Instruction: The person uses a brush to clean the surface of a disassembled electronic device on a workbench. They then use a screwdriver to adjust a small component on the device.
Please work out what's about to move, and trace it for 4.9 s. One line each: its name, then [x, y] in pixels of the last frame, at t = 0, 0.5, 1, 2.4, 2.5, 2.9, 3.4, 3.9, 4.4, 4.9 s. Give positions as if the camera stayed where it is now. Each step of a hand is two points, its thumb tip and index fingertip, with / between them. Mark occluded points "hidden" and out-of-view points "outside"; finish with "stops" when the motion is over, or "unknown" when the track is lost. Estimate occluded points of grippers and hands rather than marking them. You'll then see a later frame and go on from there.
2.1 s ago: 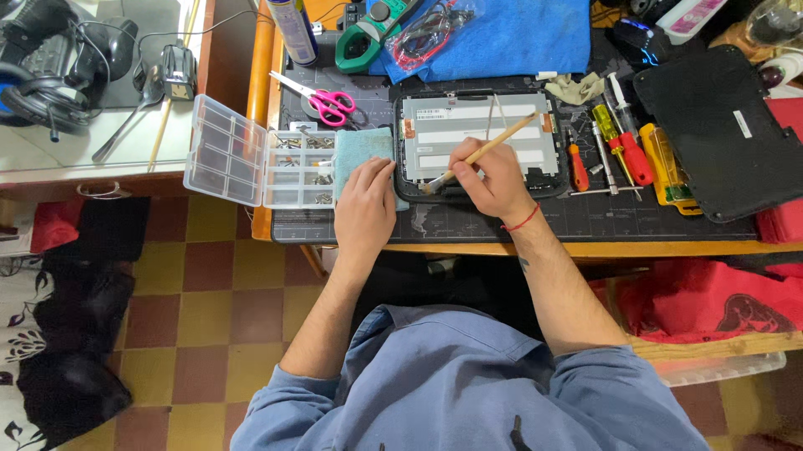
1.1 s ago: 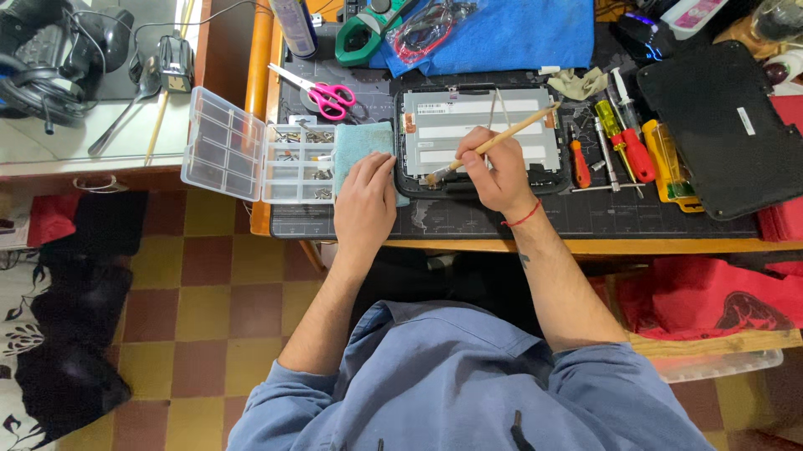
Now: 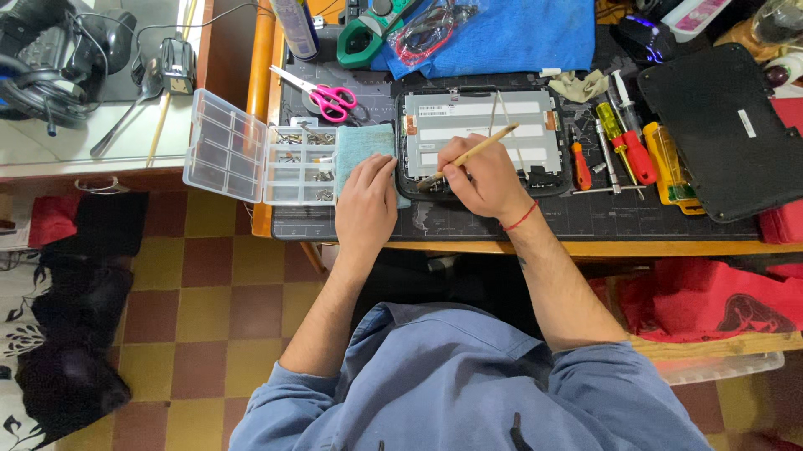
wooden-handled paintbrush: [468, 155] [464, 160] [463, 159] [462, 155] [463, 152] [454, 156] stops
right hand: [444, 163]/[441, 169] [443, 167]/[438, 172] [437, 167]/[433, 171] [438, 161]/[434, 166] [441, 159]/[436, 164] [429, 160]/[425, 167] stops

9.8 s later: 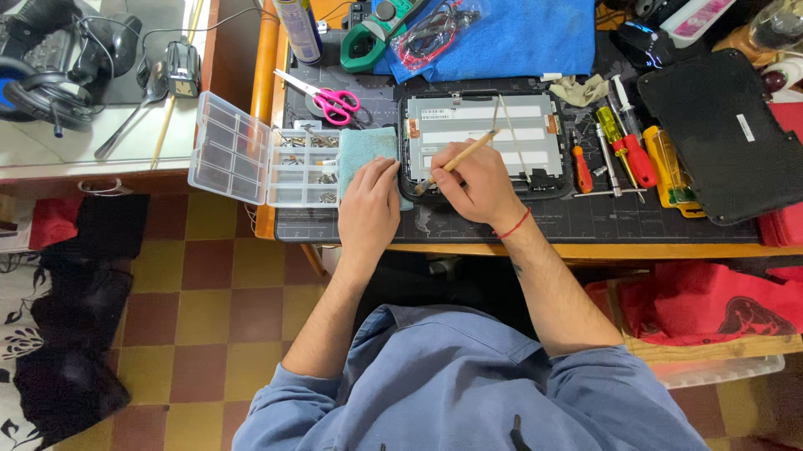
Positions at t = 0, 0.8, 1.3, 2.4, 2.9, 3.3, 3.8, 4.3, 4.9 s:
wooden-handled paintbrush: [455, 160] [450, 160] [453, 159] [455, 157] [501, 146] [516, 148] [537, 148] [542, 146] [544, 147]
right hand: [434, 166]/[429, 171] [432, 164]/[431, 171] [432, 164]/[430, 170] [433, 164]/[431, 169] [473, 151]/[467, 157] [483, 154]/[480, 162] [509, 154]/[502, 158] [519, 153]/[508, 160] [515, 156]/[507, 161]

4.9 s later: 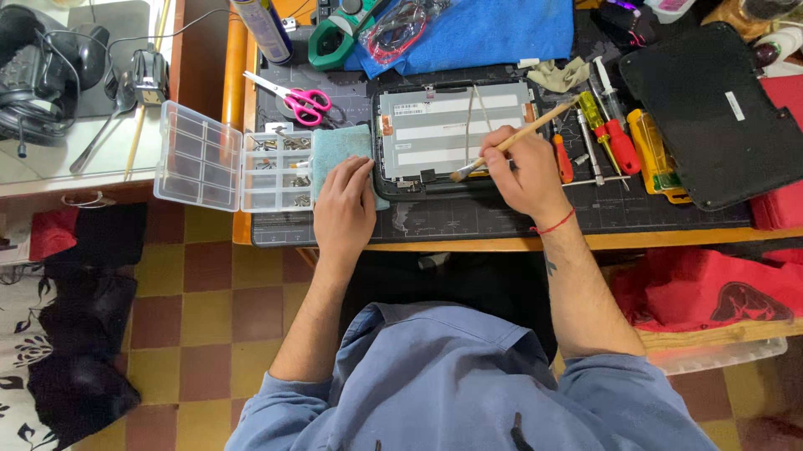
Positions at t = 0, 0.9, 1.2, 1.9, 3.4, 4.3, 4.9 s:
wooden-handled paintbrush: [516, 138] [522, 143] [518, 145] [518, 148] [550, 127] [555, 129] [569, 127]
left hand: [366, 181]/[373, 165] [366, 181]/[373, 164] [364, 180]/[374, 163] [391, 175]/[386, 138] [385, 174]/[400, 164] [388, 176]/[404, 172] [388, 185]/[407, 172]
right hand: [487, 149]/[480, 154] [497, 148]/[488, 155] [491, 150]/[481, 155] [489, 153]/[480, 158] [524, 136]/[513, 144] [530, 140]/[515, 149] [542, 136]/[529, 144]

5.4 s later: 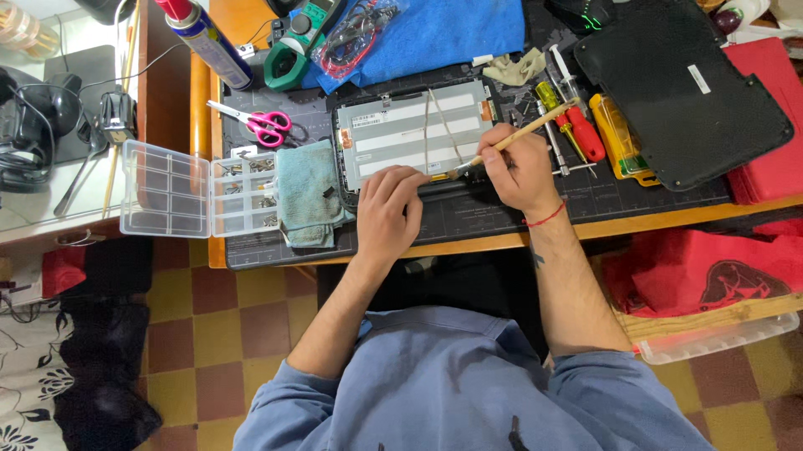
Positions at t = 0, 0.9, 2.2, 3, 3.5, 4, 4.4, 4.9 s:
wooden-handled paintbrush: [512, 138] [516, 133] [509, 113] [533, 103] [537, 98] [535, 104] [544, 98] [544, 92]
left hand: [409, 189]/[429, 176] [401, 191]/[421, 194] [401, 188]/[423, 195] stops
right hand: [484, 146]/[477, 153] [486, 141]/[477, 147] [482, 133]/[477, 137] [503, 118]/[496, 131] [509, 117]/[503, 127] [506, 122]/[503, 130] [520, 119]/[515, 132] [522, 110]/[517, 122]

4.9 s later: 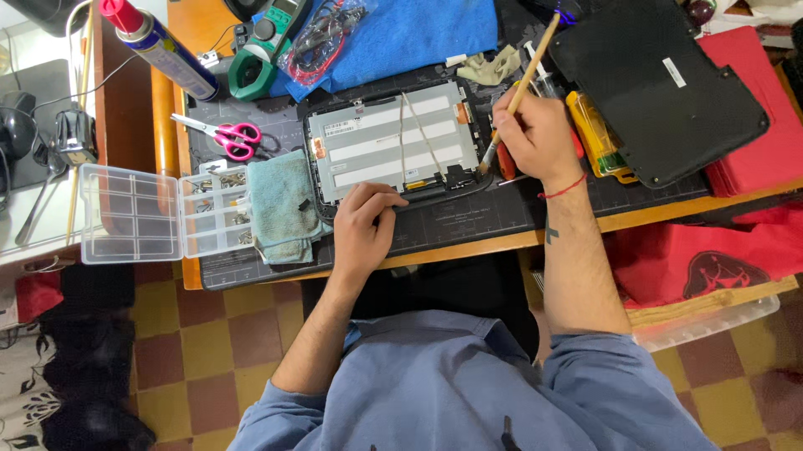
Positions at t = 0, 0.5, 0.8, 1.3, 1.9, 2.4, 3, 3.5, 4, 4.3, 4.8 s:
wooden-handled paintbrush: [519, 93] [540, 77] [533, 80] [551, 73] [554, 66] [504, 31] [520, 25] [516, 30] outside [472, 12] [462, 22]
left hand: [383, 202]/[406, 207] [383, 205]/[404, 206] [383, 204]/[404, 206] [383, 204]/[404, 205] [383, 202]/[403, 206] [384, 205]/[404, 208] [399, 145]/[420, 143] [389, 133]/[411, 132] [410, 147]/[417, 145] [408, 147]/[412, 147] [408, 146]/[410, 148]
right hand: [498, 112]/[494, 125] [516, 92]/[508, 100] [511, 95]/[504, 102] [523, 84]/[515, 92] [523, 73]/[517, 84] [491, 35]/[493, 44] [497, 41]/[494, 49] [490, 45]/[489, 53] [436, 18]/[435, 27] [449, 34]/[445, 43] [436, 40]/[433, 47]

